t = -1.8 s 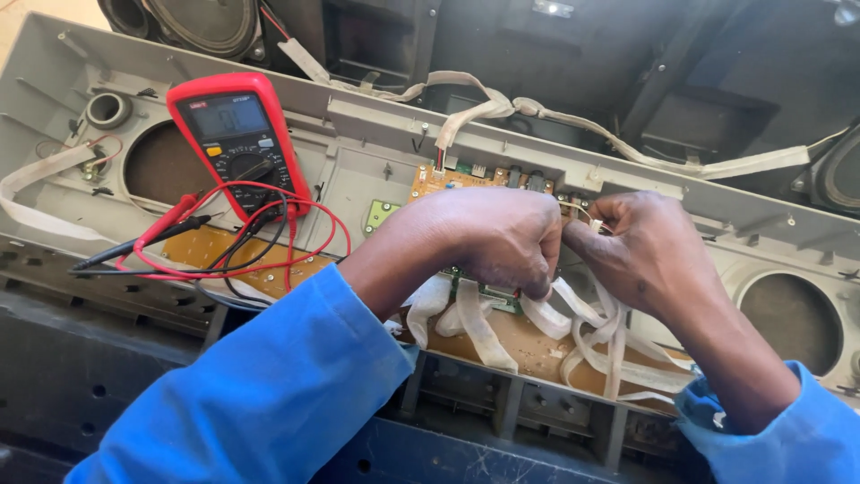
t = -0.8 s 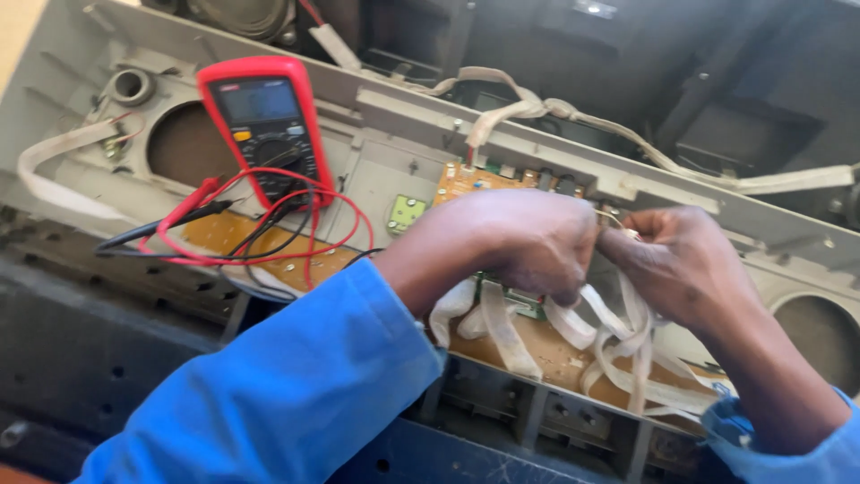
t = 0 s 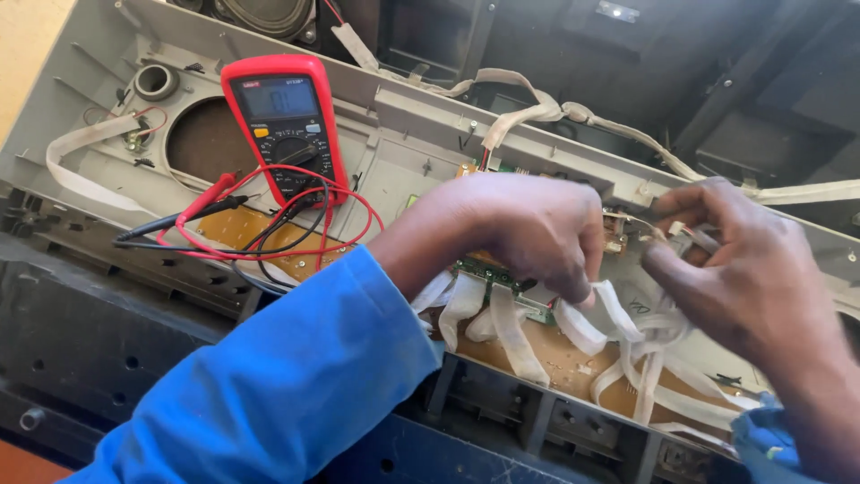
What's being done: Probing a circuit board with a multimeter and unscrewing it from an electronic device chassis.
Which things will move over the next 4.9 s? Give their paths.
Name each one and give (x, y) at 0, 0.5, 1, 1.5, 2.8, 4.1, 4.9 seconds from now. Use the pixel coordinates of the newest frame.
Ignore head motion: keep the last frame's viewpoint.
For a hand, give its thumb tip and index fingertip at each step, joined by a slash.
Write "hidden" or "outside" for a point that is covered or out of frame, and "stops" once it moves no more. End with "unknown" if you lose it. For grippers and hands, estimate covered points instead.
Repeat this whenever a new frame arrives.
bunch of white sleeved cables: (654, 323) (644, 319) (646, 329) (654, 325) (649, 318) (677, 326) (671, 369)
left hand: (579, 297)/(570, 303) (591, 211)/(590, 208) (586, 212)/(584, 212) (594, 204)/(597, 209) (579, 210)/(594, 210) (592, 308)/(584, 327) (612, 388)/(596, 402)
right hand: (649, 249)/(651, 219) (617, 224)/(619, 213) (618, 219)/(611, 221) (627, 215)/(620, 232) (615, 200)/(641, 231) (709, 262)/(720, 268) (636, 315)/(595, 285)

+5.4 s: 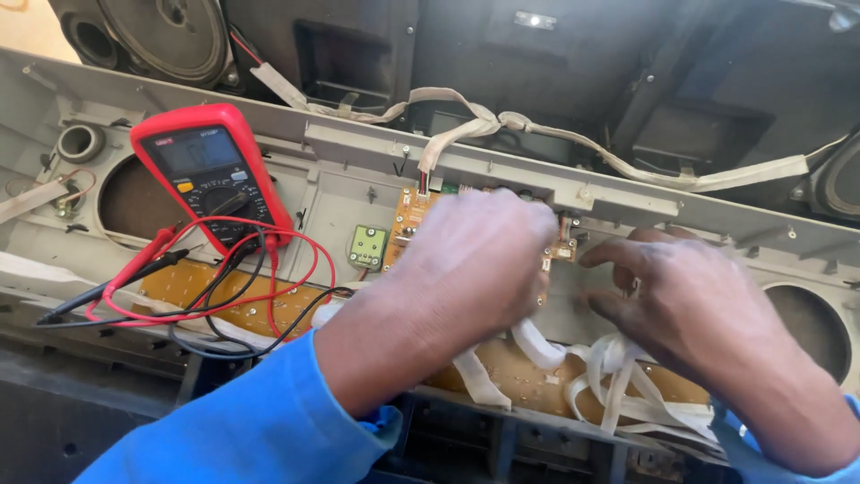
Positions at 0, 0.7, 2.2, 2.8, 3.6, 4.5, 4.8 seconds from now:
left hand: (531, 275)/(524, 257) (511, 245)/(514, 217) (795, 462)/outside outside (717, 263)/(746, 259) (557, 246)/(589, 226) (555, 281)/(590, 277)
right hand: (585, 298)/(591, 261) (563, 236)/(583, 257) outside outside outside unknown

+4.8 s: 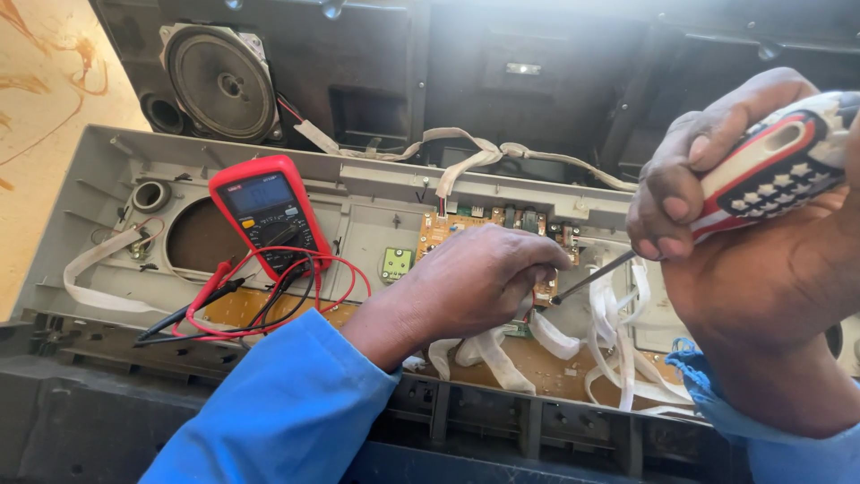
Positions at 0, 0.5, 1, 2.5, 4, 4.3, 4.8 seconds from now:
stars-and-stripes screwdriver: (712, 208) (705, 214) (667, 231) (703, 241) (688, 249) (591, 207) (481, 161)
left hand: (536, 272)/(566, 267) (540, 289)/(564, 287) (583, 297)/(565, 290) (624, 291)/(610, 274) (611, 285)/(612, 257) (596, 257)/(575, 242) (524, 183)/(518, 174)
right hand: (859, 139)/(715, 162) (851, 154)/(714, 166) (816, 135)/(710, 155) (732, 227)/(711, 151) (623, 204)/(658, 169) (824, 153)/(687, 135) (552, 312)/(583, 310)

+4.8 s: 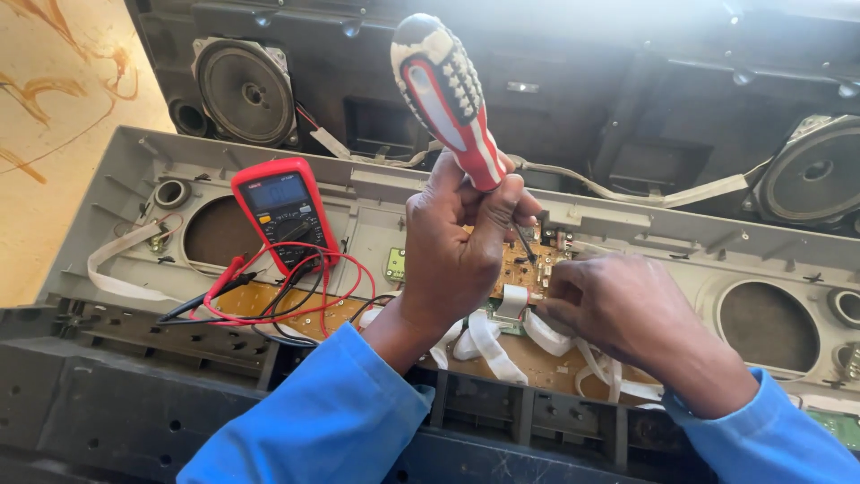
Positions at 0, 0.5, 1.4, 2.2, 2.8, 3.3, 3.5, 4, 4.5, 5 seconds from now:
stars-and-stripes screwdriver: (477, 155) (500, 164) (549, 195) (548, 183) (556, 188) (641, 183) (638, 180) (638, 177) (661, 179) (631, 147)
bunch of white sleeved cables: (607, 363) (607, 363) (596, 323) (604, 312) stops
left hand: (516, 181)/(512, 174) (536, 197)/(530, 192) (567, 233)/(563, 221) (571, 213)/(556, 193) (576, 219)/(565, 182) (629, 223)/(596, 208) (627, 225)/(585, 214) (627, 224)/(580, 214) (618, 233)/(591, 224) (625, 219)/(583, 210)
right hand: (544, 311)/(574, 309) (576, 310)/(580, 314) (576, 297)/(579, 303) (613, 236)/(597, 238) (644, 194)/(609, 201) (783, 99)/(719, 95) (769, 20)/(683, 104) (768, 47)/(737, 97) (810, 54)/(727, 98) (617, 97)/(651, 111)

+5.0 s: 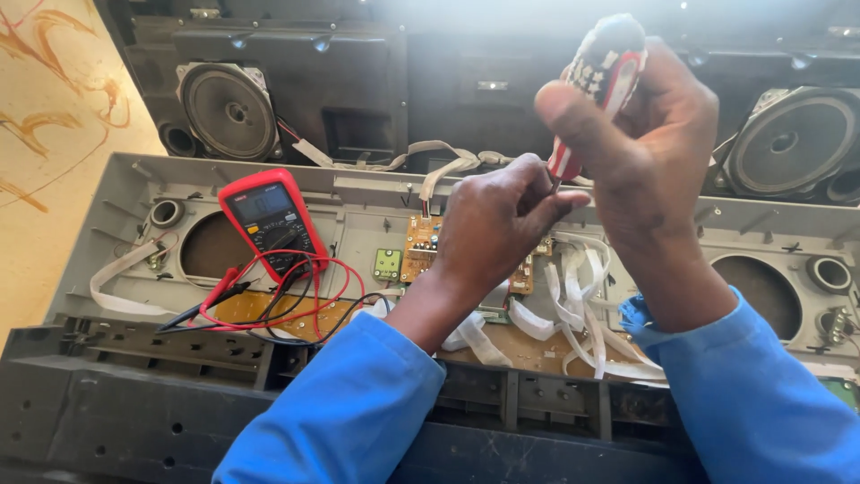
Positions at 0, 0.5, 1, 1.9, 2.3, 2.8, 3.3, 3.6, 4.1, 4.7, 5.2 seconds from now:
stars-and-stripes screwdriver: (578, 134) (596, 130) (546, 161) (604, 134) (579, 146) (582, 146) (581, 146) (580, 151) (588, 151) (487, 114) (468, 111)
left hand: (584, 203)/(547, 198) (573, 199)/(564, 171) (553, 221)/(549, 228) (578, 216)/(568, 197) (568, 215)/(582, 168) (556, 215)/(563, 186) (556, 215)/(557, 196) (555, 215)/(566, 192) (567, 215)/(568, 195) (546, 170)/(552, 170) (531, 157)/(535, 157)
right hand: (553, 89)/(587, 99) (528, 118)/(534, 135) (539, 184)/(541, 179) (571, 165)/(609, 140) (569, 167)/(585, 158) (571, 165)/(588, 162) (571, 164)/(590, 163) (578, 163)/(575, 161) (555, 172)/(551, 157) (556, 187)/(544, 240) (571, 177)/(598, 216)

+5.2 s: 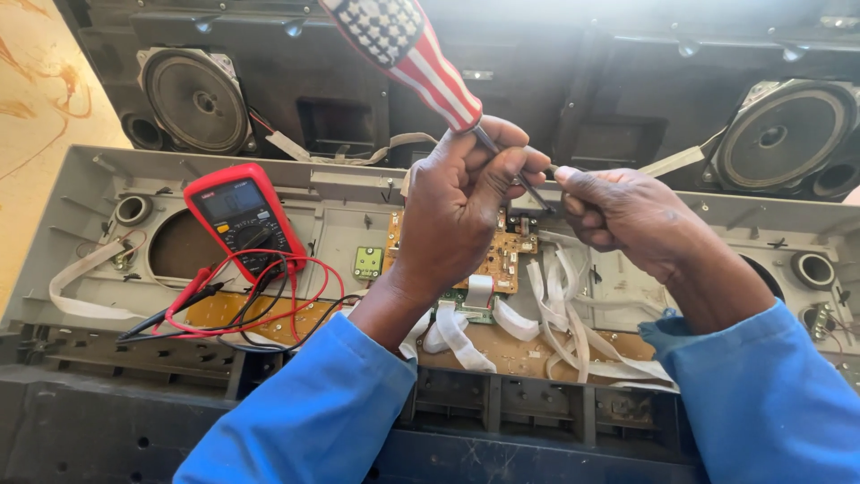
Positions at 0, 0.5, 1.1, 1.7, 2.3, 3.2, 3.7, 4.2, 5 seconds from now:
stars-and-stripes screwdriver: (450, 101) (537, 140) (571, 149) (612, 159) (630, 147) (616, 143) (605, 117) (613, 117) (440, 55)
left hand: (518, 151)/(522, 151) (546, 195)/(556, 171) (560, 202)/(574, 173) (571, 212)/(588, 195) (585, 204)/(584, 205) (568, 209)/(600, 169) (584, 192)/(578, 143) (573, 191)/(587, 140) (518, 113)/(502, 127)
right hand: (560, 170)/(587, 211) (584, 138)/(580, 180) (641, 107)/(618, 99) (746, 73)/(635, 82) (790, 6)/(682, 66) (581, 84)/(616, 95) (535, 108)/(569, 136) (538, 106)/(566, 136) (541, 143)/(560, 217)

